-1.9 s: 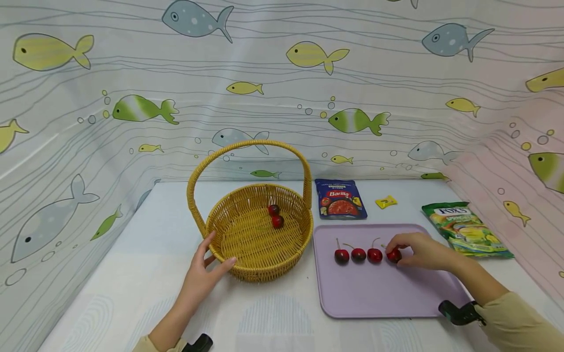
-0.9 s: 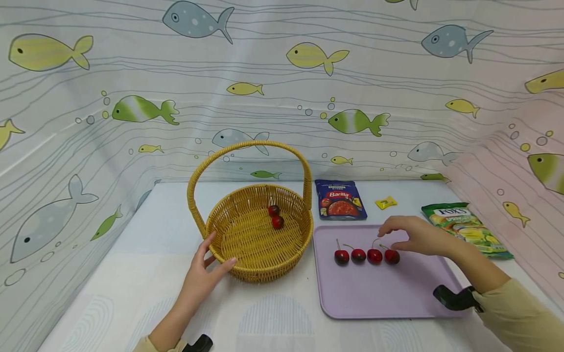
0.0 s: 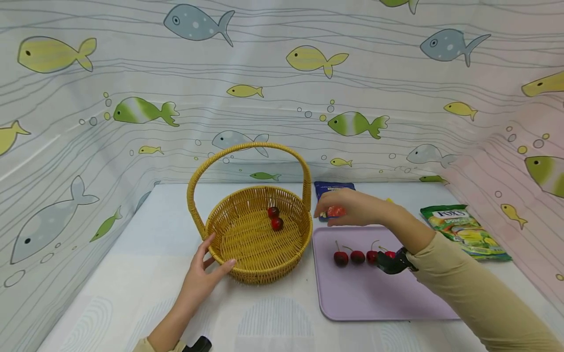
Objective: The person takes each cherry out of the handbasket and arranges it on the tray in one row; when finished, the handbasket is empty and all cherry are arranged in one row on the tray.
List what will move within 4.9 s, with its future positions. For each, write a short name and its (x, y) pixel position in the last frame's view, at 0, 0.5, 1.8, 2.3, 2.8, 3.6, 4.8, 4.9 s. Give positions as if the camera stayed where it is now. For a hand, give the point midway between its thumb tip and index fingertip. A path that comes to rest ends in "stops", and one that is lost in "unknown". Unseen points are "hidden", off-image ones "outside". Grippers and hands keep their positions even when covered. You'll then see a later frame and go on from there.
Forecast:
dark red cherry: (273, 212) (273, 212) (272, 211) (263, 220) (255, 221) (286, 237) (379, 253) (388, 254)
right hand: (317, 225) (282, 224) (267, 212) (257, 222) (248, 226) (279, 243) (372, 258) (381, 258)

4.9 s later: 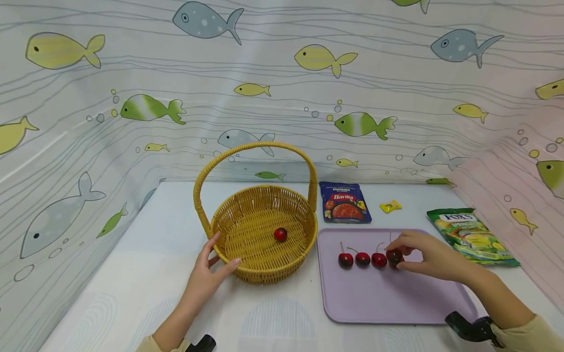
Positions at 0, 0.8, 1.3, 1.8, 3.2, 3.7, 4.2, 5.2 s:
dark red cherry: (395, 257) (415, 262) stops
right hand: (388, 261) (411, 265) (410, 264) (407, 248) (307, 223) (286, 227) (274, 228) (274, 237)

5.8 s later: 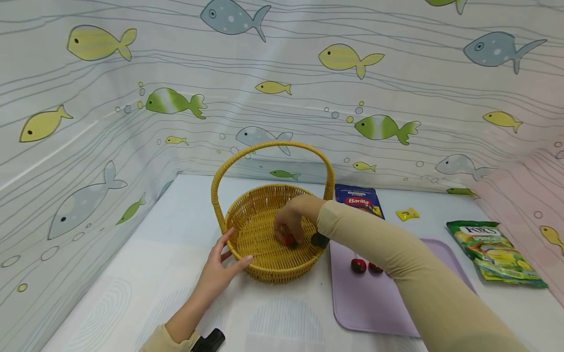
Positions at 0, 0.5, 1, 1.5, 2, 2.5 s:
bright red cherry: (291, 241) (287, 226) (328, 237) (378, 248) (426, 265) (455, 272)
right hand: (287, 244) (282, 232) (323, 244) (371, 255) (419, 268) (451, 277)

